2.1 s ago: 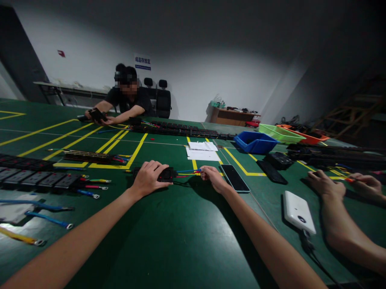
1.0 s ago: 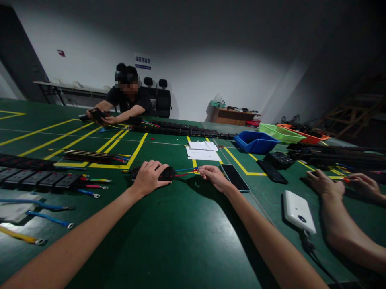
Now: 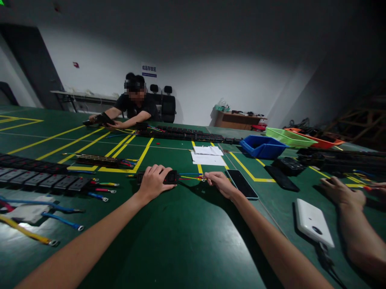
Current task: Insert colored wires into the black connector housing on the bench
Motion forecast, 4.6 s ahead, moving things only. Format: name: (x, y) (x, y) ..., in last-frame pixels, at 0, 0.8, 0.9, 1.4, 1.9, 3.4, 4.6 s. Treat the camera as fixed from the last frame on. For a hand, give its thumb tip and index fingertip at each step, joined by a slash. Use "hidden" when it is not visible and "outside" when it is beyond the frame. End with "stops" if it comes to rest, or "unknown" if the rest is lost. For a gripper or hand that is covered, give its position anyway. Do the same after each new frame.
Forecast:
right hand: (205, 174)/(208, 183) (203, 175)/(203, 180) (202, 174)/(202, 179) (202, 176)/(200, 172) stops

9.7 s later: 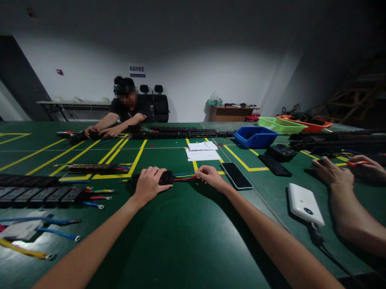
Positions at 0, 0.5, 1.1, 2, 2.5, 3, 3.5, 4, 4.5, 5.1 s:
right hand: (195, 173)/(197, 175) (194, 174)/(197, 175) (195, 171)/(197, 179) (198, 168)/(201, 176) (199, 165)/(199, 174) (198, 169)/(198, 174) (198, 168)/(197, 174) (197, 171)/(199, 175) (197, 170)/(199, 175) (195, 173)/(196, 176)

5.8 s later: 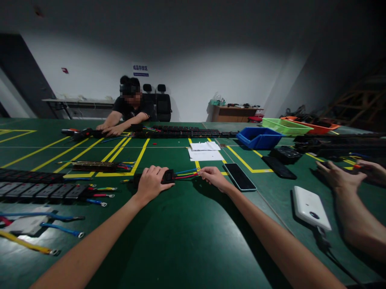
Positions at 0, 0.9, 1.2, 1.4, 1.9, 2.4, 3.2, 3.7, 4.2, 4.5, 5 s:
right hand: (198, 173)/(198, 176) (198, 172)/(200, 176) (196, 177)/(196, 181) (194, 181)/(195, 185) (199, 176)/(200, 179) (199, 171)/(200, 177) (202, 170)/(200, 176) (199, 175)/(199, 179) (199, 179)/(193, 179) (198, 181)/(195, 182) (194, 179)/(197, 181)

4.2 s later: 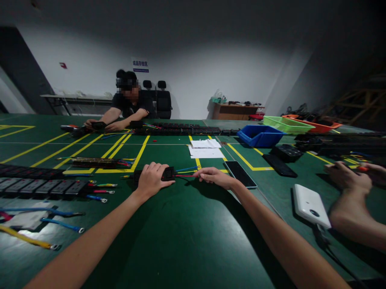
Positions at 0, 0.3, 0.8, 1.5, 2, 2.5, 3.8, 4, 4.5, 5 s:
right hand: (200, 176)/(193, 176) (199, 178)/(195, 179) (194, 176)/(197, 178) (195, 174)/(199, 178) (199, 168)/(201, 169) (199, 168)/(200, 176) (201, 166)/(198, 170) (200, 166)/(199, 172) (199, 168)/(199, 175) (200, 167)/(198, 169)

